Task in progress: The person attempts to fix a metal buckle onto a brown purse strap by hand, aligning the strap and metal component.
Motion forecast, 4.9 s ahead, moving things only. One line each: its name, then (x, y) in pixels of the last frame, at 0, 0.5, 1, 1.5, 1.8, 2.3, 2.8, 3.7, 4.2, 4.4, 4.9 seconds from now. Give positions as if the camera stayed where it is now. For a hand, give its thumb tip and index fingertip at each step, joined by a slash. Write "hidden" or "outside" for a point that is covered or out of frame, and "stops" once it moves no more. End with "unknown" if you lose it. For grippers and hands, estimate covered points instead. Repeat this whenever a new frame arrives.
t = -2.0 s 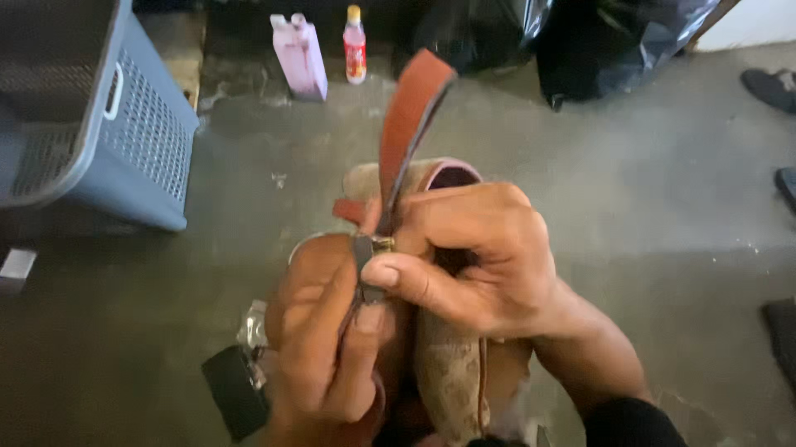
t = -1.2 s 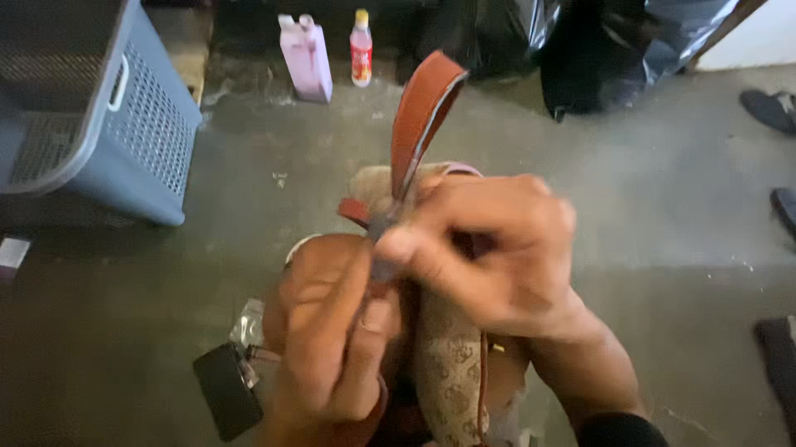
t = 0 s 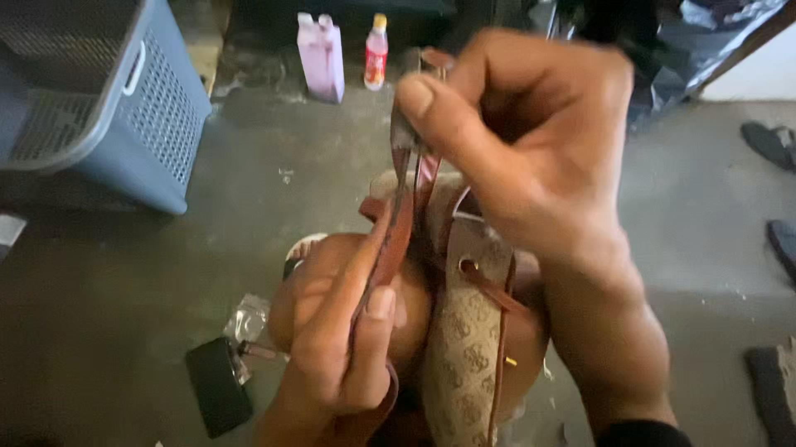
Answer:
brown leather strap with beige patterned purse: (398, 230) (374, 248) (401, 163) (393, 203) (396, 185) (384, 226) (396, 179) (382, 222) (391, 259) (381, 274) (353, 224)
small gray and gold buckle-like piece: (408, 114) (391, 199) (378, 206) (421, 120) (364, 228) (404, 149) (364, 230) (459, 142) (410, 174) (389, 199) (344, 292)
left hand: (381, 289)/(381, 211) (371, 292)/(367, 204) (380, 283)/(385, 235) (373, 278)/(370, 213) (369, 283)/(368, 225) (370, 284)/(369, 228) (373, 281)/(376, 233) (376, 284)/(372, 211) (358, 227)/(389, 208) (367, 206)/(396, 219) (323, 194)/(350, 228)
right hand: (408, 69)/(455, 140) (393, 190)/(451, 231) (375, 193)/(444, 246) (396, 155)/(437, 214) (376, 188)/(418, 233) (389, 179)/(425, 228) (365, 208)/(412, 250) (471, 141)/(491, 193) (416, 181)/(447, 215) (398, 203)/(437, 229) (344, 296)/(380, 295)

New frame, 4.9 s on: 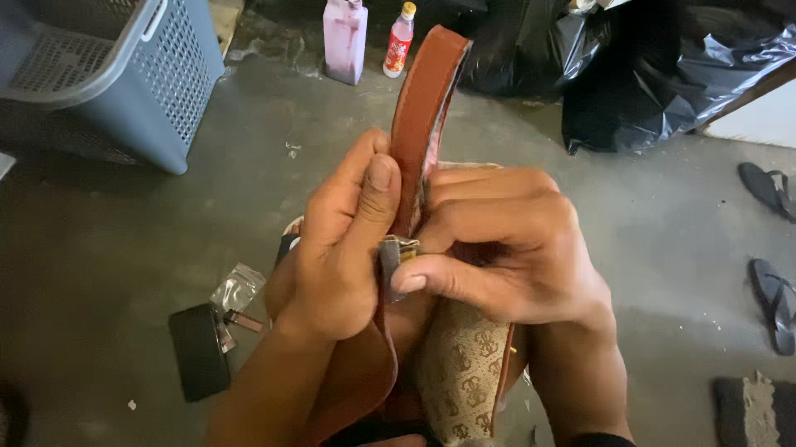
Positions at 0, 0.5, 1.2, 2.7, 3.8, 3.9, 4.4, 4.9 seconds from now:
brown leather strap with beige patterned purse: (408, 199) (416, 156) (418, 170) (424, 155) (404, 204) (402, 206) (397, 203) (404, 193)
small gray and gold buckle-like piece: (396, 262) (408, 215) (402, 230) (410, 210) (489, 166) (466, 185) (399, 264) (408, 226)
left hand: (388, 164)/(400, 203) (389, 163)/(398, 210) (392, 163)/(398, 226) (389, 168)/(395, 218) (379, 178)/(395, 235) (378, 174)/(410, 229) (373, 173)/(380, 232) (383, 180)/(387, 242)
right hand: (401, 263)/(425, 271) (399, 236)/(420, 257) (404, 230)/(421, 255) (400, 239)/(426, 259) (486, 177)/(493, 205) (463, 194)/(494, 213) (402, 264)/(421, 226) (424, 204)/(453, 186)

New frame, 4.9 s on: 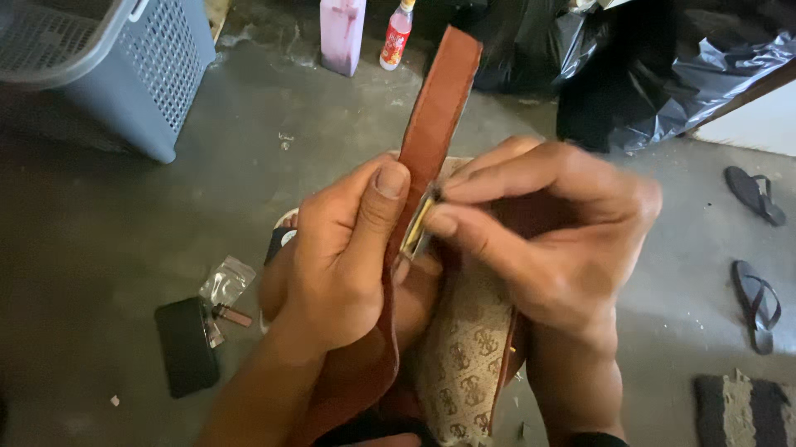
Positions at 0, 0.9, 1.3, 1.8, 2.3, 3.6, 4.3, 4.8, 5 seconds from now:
brown leather strap with beige patterned purse: (417, 186) (449, 160) (462, 168) (547, 129) (507, 191) (496, 175) (473, 149) (482, 156) (488, 160)
small gray and gold buckle-like piece: (420, 221) (452, 211) (553, 155) (507, 188) (529, 174) (529, 143) (539, 201) (487, 227) (468, 219)
left hand: (396, 172)/(397, 237) (431, 184)/(421, 228) (580, 47)/(503, 97) (593, 12)/(527, 94) (552, 105)/(524, 138) (536, 83)/(502, 116) (496, 53)/(475, 85) (498, 71)/(486, 98) (505, 85)/(494, 114)
right hand: (437, 198)/(469, 180) (465, 202)/(505, 190) (591, 154)/(619, 156) (528, 185)/(562, 169) (543, 166)/(574, 172) (526, 144)/(564, 156) (568, 161)/(562, 136) (484, 224)/(503, 178) (463, 224)/(491, 201)

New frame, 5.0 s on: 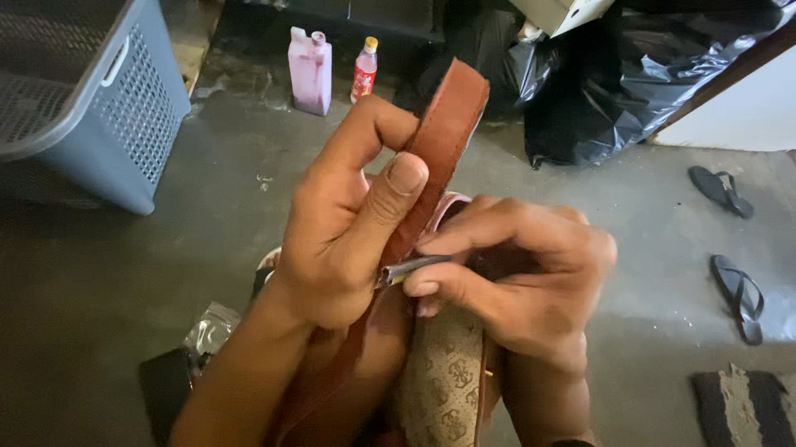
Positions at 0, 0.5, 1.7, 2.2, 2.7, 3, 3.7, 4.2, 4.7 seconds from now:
brown leather strap with beige patterned purse: (414, 221) (424, 226) (415, 253) (431, 218) (423, 227) (416, 225) (420, 229) (423, 216) (407, 217)
small gray and gold buckle-like piece: (410, 269) (398, 274) (449, 214) (406, 260) (423, 252) (392, 274) (465, 205) (431, 240) (384, 296)
left hand: (412, 163)/(420, 177) (424, 171)/(423, 199) (425, 178)/(424, 202) (429, 178)/(425, 204) (419, 172)/(415, 203) (422, 170)/(417, 198) (420, 173)/(418, 200) (407, 171)/(409, 207) (393, 160)/(392, 231)
right hand: (405, 275)/(430, 251) (411, 273)/(436, 277) (428, 256)/(462, 296) (426, 260)/(464, 294) (414, 278)/(433, 293) (414, 264)/(434, 294) (450, 239)/(470, 282) (439, 251)/(466, 270) (400, 315)/(446, 323)

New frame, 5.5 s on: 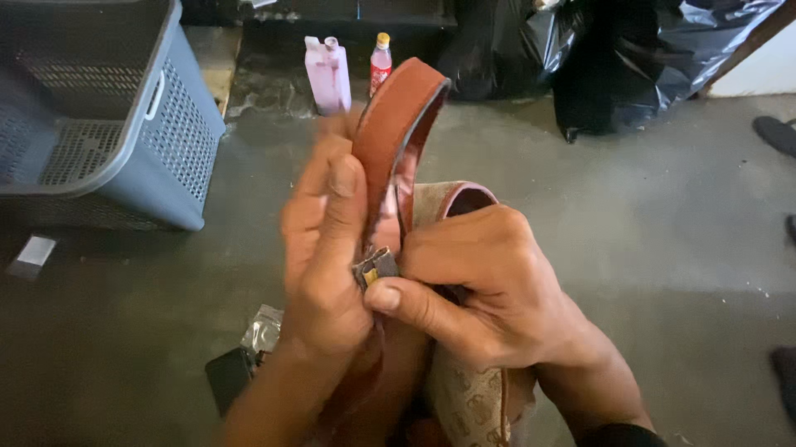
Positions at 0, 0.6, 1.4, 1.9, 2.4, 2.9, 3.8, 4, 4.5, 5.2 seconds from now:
brown leather strap with beige patterned purse: (374, 211) (398, 210) (417, 193) (410, 223) (413, 220) (415, 226) (431, 224) (428, 225) (425, 258) (397, 279)
small gray and gold buckle-like piece: (374, 271) (393, 281) (405, 241) (437, 210) (430, 224) (402, 277) (497, 179) (478, 166) (416, 293) (398, 255)
left hand: (356, 165)/(384, 200) (372, 192)/(404, 232) (386, 194)/(394, 237) (388, 200)/(388, 253) (388, 205)/(394, 246) (388, 198)/(395, 241) (455, 247)/(414, 221) (430, 231)/(406, 247) (393, 325)/(406, 300) (386, 271)/(389, 283)
right hand: (376, 290)/(441, 303) (398, 307)/(450, 317) (400, 268)/(450, 303) (432, 231)/(455, 283) (411, 270)/(466, 295) (428, 249)/(488, 286) (506, 202)/(474, 233) (477, 183)/(469, 218) (416, 304)/(464, 325) (410, 280)/(391, 226)

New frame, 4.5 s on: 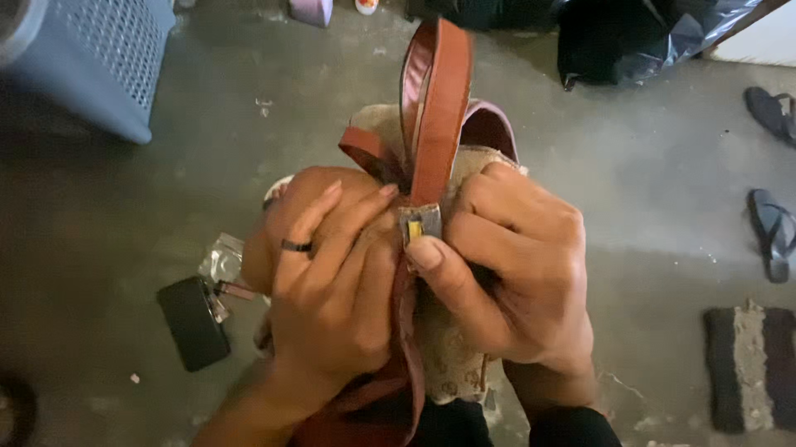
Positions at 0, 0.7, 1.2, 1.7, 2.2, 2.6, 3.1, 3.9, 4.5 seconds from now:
brown leather strap with beige patterned purse: (429, 186) (390, 210) (391, 247) (409, 184) (385, 237) (392, 236) (387, 238) (412, 182) (412, 196)
small gray and gold buckle-like piece: (419, 227) (398, 177) (386, 203) (367, 249) (380, 175) (395, 183) (401, 192) (391, 234) (394, 248)
left hand: (385, 266)/(398, 237) (378, 198)/(377, 215) (363, 213)/(389, 193) (359, 226)/(391, 190) (358, 214)/(389, 173) (364, 212)/(392, 186) (380, 214)/(396, 196) (373, 212)/(392, 200) (362, 219)/(387, 199)
right hand: (420, 241)/(472, 271) (412, 211)/(391, 139) (383, 236)/(379, 197) (371, 236)/(368, 210) (376, 227)/(389, 177) (384, 239)/(396, 188) (408, 225)/(404, 194) (399, 232)/(410, 201) (421, 223)/(440, 179)

